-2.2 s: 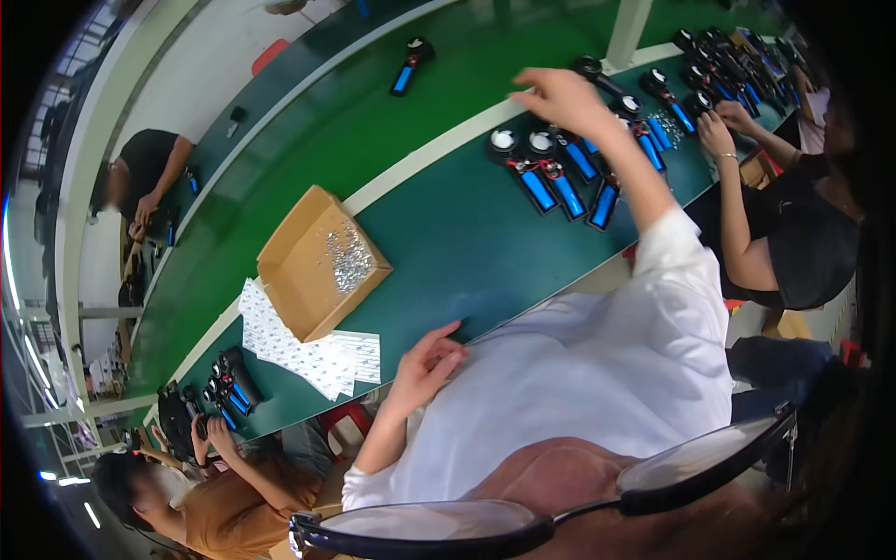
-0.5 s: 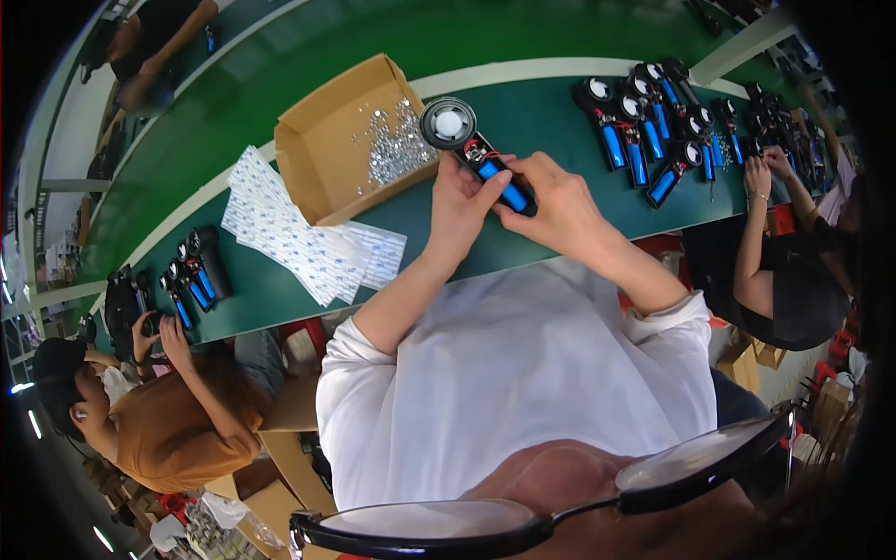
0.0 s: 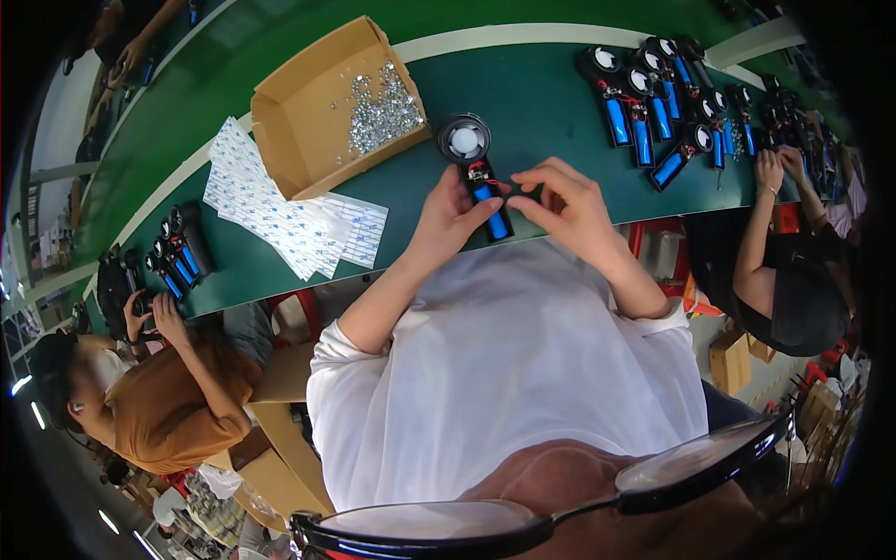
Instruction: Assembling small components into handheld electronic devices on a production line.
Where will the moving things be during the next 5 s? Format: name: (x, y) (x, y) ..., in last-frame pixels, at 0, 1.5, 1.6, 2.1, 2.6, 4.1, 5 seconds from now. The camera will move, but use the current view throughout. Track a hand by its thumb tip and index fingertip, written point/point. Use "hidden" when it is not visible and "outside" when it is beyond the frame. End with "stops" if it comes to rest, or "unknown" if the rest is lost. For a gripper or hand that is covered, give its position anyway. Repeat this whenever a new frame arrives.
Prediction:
black handheld fan with blue battery: (477, 174) (445, 194) (440, 197) (428, 202) (410, 205) (401, 202) (462, 179)
left hand: (495, 200)/(483, 173) (465, 214)/(454, 187) (463, 213)/(449, 188) (445, 213)/(439, 190) (425, 209)/(427, 202) (420, 209)/(422, 200) (467, 193)/(462, 186)
right hand: (517, 204)/(518, 182) (466, 202)/(452, 184) (465, 207)/(455, 187) (464, 211)/(451, 205) (425, 110)/(419, 101) (379, 106)/(377, 99) (540, 170)/(535, 156)

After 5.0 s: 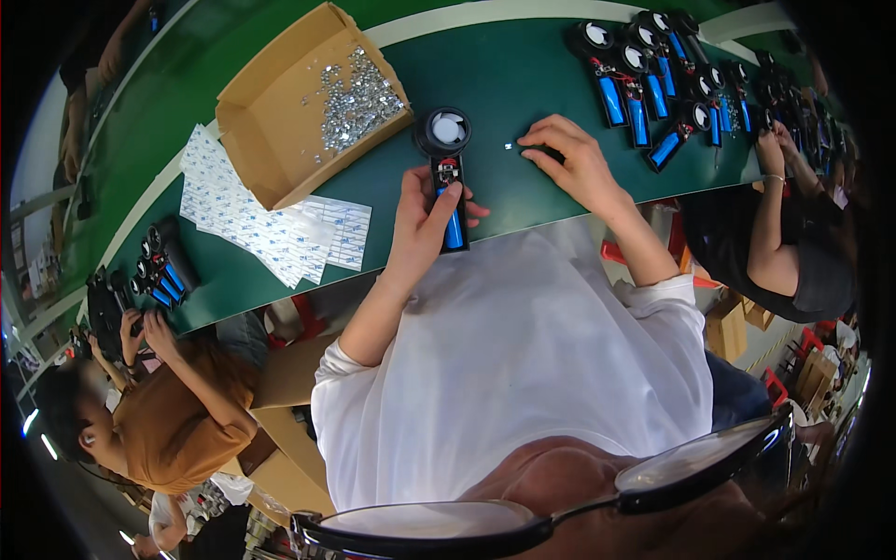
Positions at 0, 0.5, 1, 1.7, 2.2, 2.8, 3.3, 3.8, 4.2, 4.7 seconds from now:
black handheld fan with blue battery: (448, 175) (459, 163) (472, 170) (472, 171) (478, 168) (475, 169) (473, 166) (475, 161) (472, 169) (478, 159)
left hand: (454, 185)/(447, 176) (468, 174)/(456, 162) (464, 176)/(467, 166) (471, 182)/(464, 170) (476, 180)/(467, 169) (473, 186)/(464, 177) (472, 184)/(463, 175) (464, 164)/(468, 160) (454, 164)/(480, 161) (467, 164)/(471, 158)
right hand: (530, 153)/(524, 139) (519, 150)/(518, 145) (491, 176)/(493, 164) (496, 175)/(497, 165) (501, 170)/(505, 165) (500, 177)/(500, 170) (498, 176)/(496, 166) (500, 165)/(499, 150) (496, 174)/(497, 161) (494, 173)/(492, 161)

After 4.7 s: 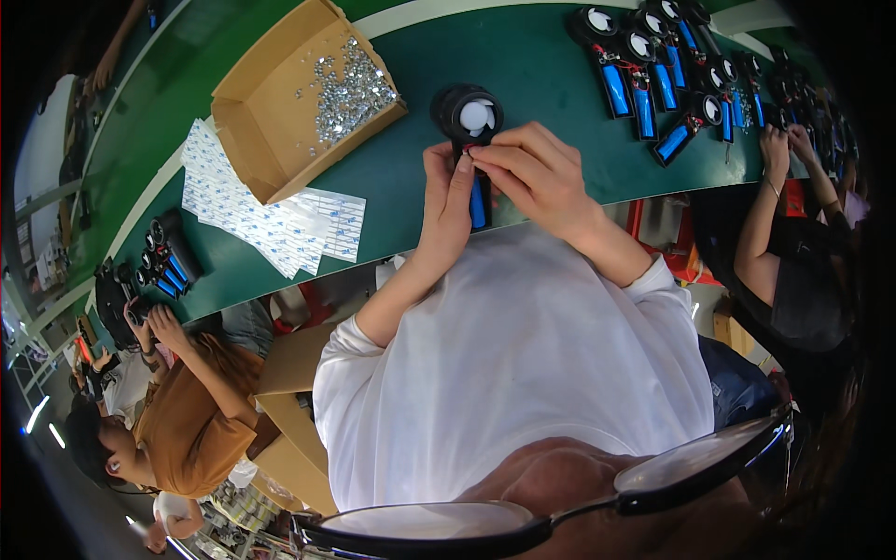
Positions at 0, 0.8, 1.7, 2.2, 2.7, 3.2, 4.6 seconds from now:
black handheld fan with blue battery: (472, 151) (474, 156) (480, 159) (475, 154) (455, 121) (438, 65) hidden
left hand: (461, 156)/(466, 149) (475, 169)/(467, 153) (477, 171)/(473, 164) (476, 173)/(467, 162) (453, 128)/(457, 111) (460, 107)/(428, 57) outside
right hand: (487, 165)/(485, 153) (498, 164)/(498, 154) (505, 167)/(503, 159) (500, 167)/(499, 159) (489, 197)/(504, 167) (468, 126)/(478, 90) outside

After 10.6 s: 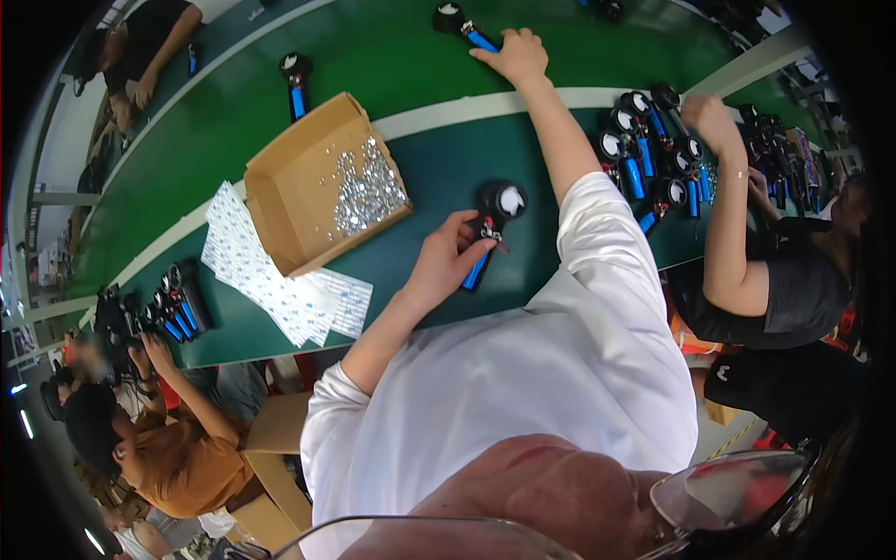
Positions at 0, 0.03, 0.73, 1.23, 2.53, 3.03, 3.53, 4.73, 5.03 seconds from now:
black handheld fan with blue battery: (489, 232) (490, 231) (482, 211) (491, 203) stops
black handheld fan with blue battery: (468, 31) (469, 26) (583, 186) (581, 188) (582, 186) (583, 186) (620, 189) (687, 193) (689, 193)
left hand: (486, 243)/(475, 219) (488, 242)/(474, 214) (481, 221)/(460, 189) (548, 209)/(542, 199) (583, 215)/(552, 165) (590, 213)/(553, 160) (617, 218)/(608, 183) (673, 197)/(678, 180) (678, 196)/(681, 181)
right hand: (476, 51)/(505, 35) (474, 52)/(501, 37) (578, 218)/(600, 211) (573, 227)/(598, 213) (589, 191)/(592, 178) (589, 189)/(590, 178) (632, 200)/(636, 184) (685, 211)/(697, 204) (682, 207)/(693, 203)

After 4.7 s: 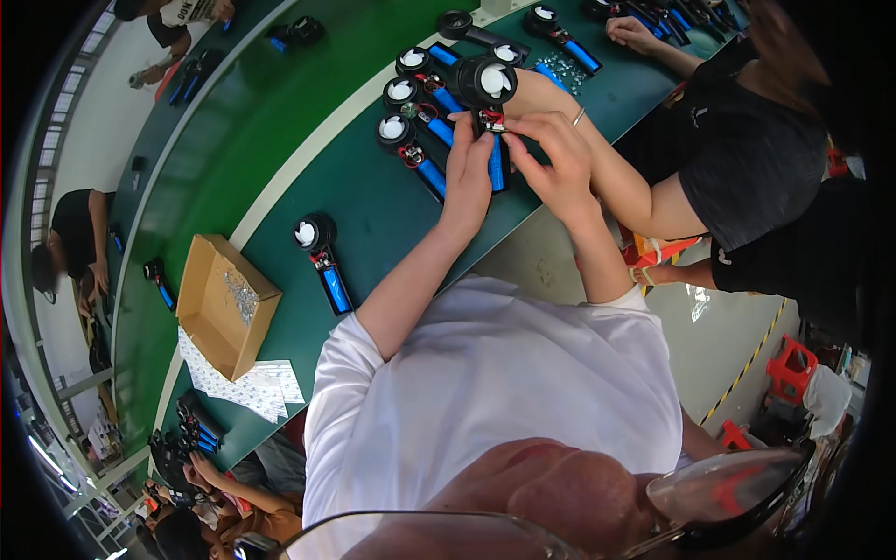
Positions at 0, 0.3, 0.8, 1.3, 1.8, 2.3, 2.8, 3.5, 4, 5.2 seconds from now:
black handheld fan with blue battery: (491, 123) (494, 121) (493, 128) (493, 131) (486, 130) (455, 150) (386, 179) (381, 175) (363, 184) (363, 184)
left hand: (488, 136)/(495, 110) (490, 132)/(493, 110) (498, 142)/(489, 114) (503, 149)/(486, 116) (493, 146)/(477, 116) (450, 161)/(444, 127) (387, 189)/(393, 172) (350, 353)/(333, 322) (362, 281)/(301, 254) (340, 258)/(342, 241)
right hand: (512, 141)/(515, 125) (508, 138)/(517, 125) (519, 145)/(519, 138) (521, 158)/(520, 145) (510, 151)/(515, 147) (484, 164)/(486, 156) (415, 228)/(421, 191) (403, 212)/(416, 178) (327, 250)/(311, 230) (359, 219)/(348, 215)

